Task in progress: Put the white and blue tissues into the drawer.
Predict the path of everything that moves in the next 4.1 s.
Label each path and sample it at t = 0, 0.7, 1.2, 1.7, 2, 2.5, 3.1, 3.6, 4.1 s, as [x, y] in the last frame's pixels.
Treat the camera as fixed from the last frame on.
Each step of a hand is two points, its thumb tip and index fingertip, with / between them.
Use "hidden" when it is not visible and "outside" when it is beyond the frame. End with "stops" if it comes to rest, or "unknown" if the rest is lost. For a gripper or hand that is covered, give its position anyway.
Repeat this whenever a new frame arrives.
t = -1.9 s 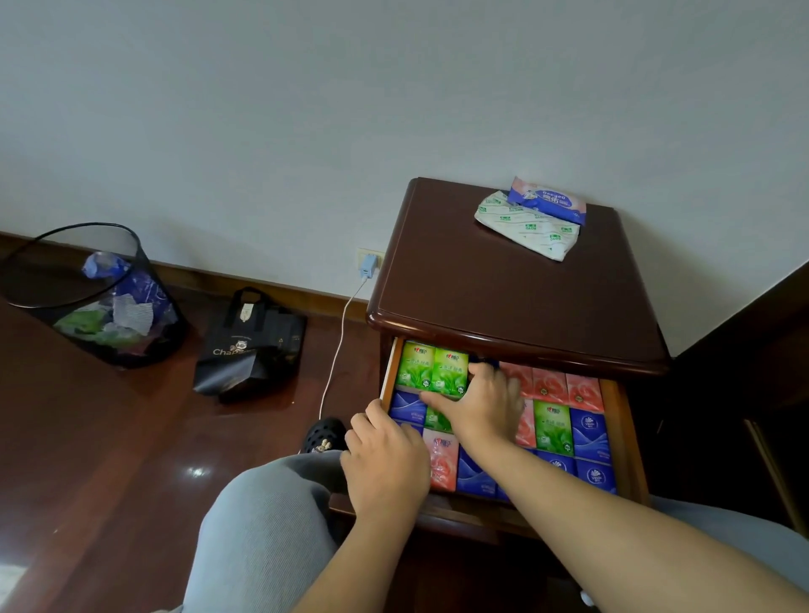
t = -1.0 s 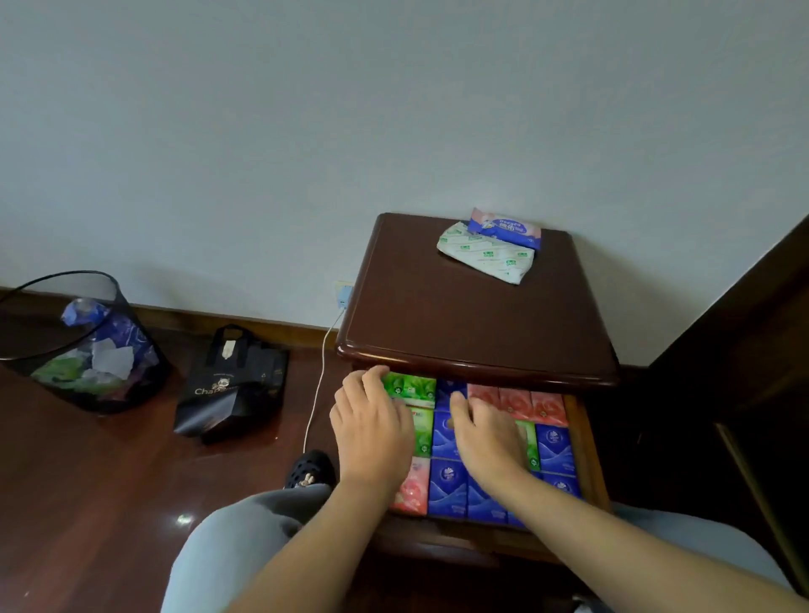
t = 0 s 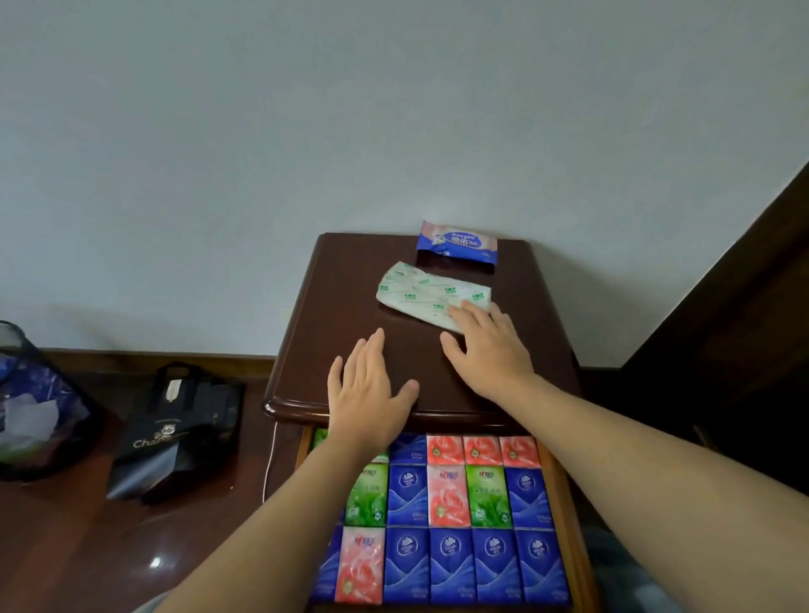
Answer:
white tissue pack with green print: [432, 296] [461, 501] [459, 471] [457, 450] [463, 446] stops
blue and pink wet wipes pack: [458, 244] [458, 244] [458, 244] [458, 244] [458, 244] [458, 244] [458, 244] [449, 241] [462, 375]
left hand: [411, 376]/[375, 328] [426, 541]/[421, 498] [434, 556]/[451, 507] [440, 517]/[433, 454] [449, 508]/[438, 443] [455, 494]/[450, 471] [423, 362]/[403, 323] [429, 335]/[406, 301] [461, 389]/[430, 338]
right hand: [446, 332]/[452, 306] [511, 535]/[496, 491] [507, 495]/[497, 448] [514, 469]/[514, 449] [517, 454]/[524, 442] [540, 480]/[540, 482] [456, 337]/[480, 293] [442, 260]/[462, 237] [460, 401]/[473, 365]

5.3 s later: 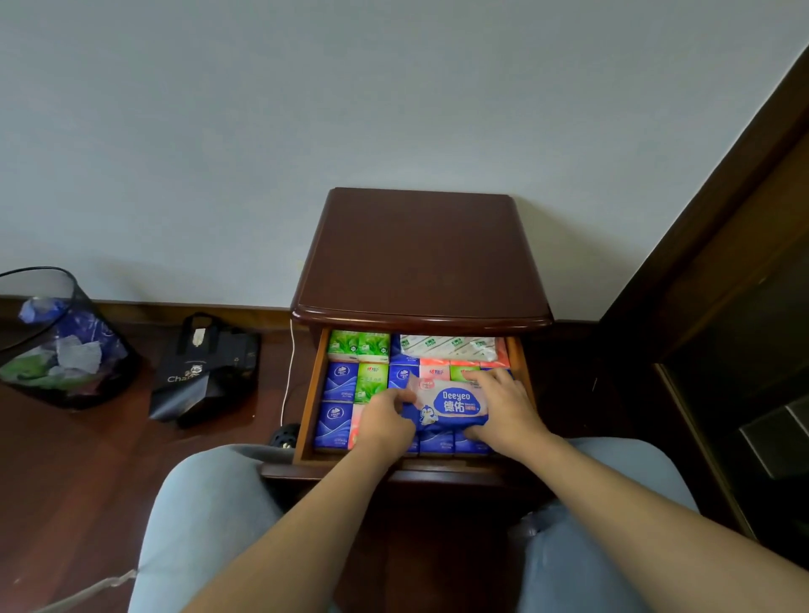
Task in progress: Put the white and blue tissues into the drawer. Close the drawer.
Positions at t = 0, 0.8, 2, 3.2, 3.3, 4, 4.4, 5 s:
wooden drawer full of pocket tissue packs: [415, 398] [418, 403] [420, 357] [421, 333] stops
wooden drawer with tissue box and green packs: hidden hidden [420, 406] [420, 406] [420, 406] [417, 431] [415, 404] [413, 371]
left hand: [404, 422]/[412, 397] [406, 488]/[404, 468] [393, 418]/[397, 382] [392, 398]/[398, 340] [398, 400]/[401, 351] [376, 501]/[398, 475] [369, 489]/[393, 472] [383, 474]/[396, 423]
right hand: [459, 432]/[469, 370] [475, 491]/[490, 471] [469, 415]/[474, 388] [462, 401]/[460, 357] [457, 403]/[458, 370] [463, 503]/[459, 483] [462, 491]/[461, 469] [459, 466]/[448, 430]

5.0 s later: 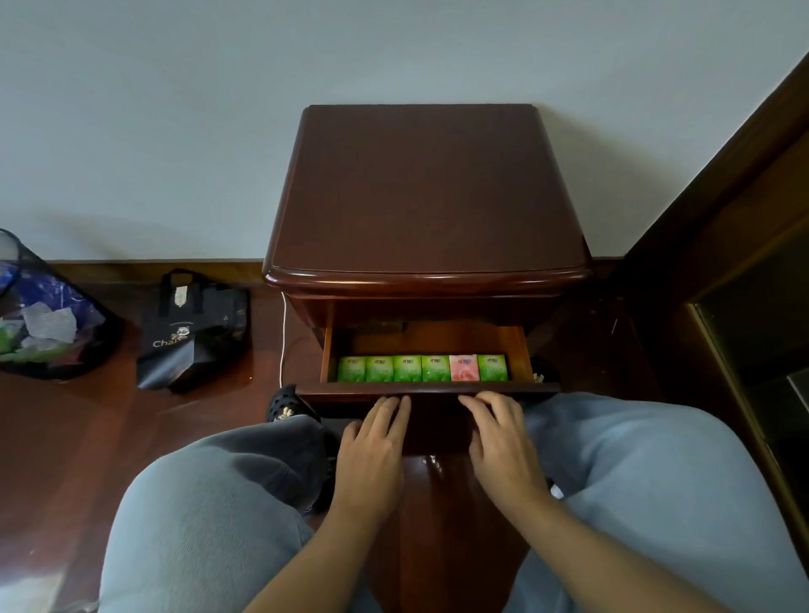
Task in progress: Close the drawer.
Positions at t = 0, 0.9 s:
wooden drawer with tissue box and green packs: [425, 364] [413, 314]
left hand: [391, 454]/[403, 396] [399, 419]/[401, 356]
right hand: [477, 440]/[463, 400] [467, 414]/[466, 357]

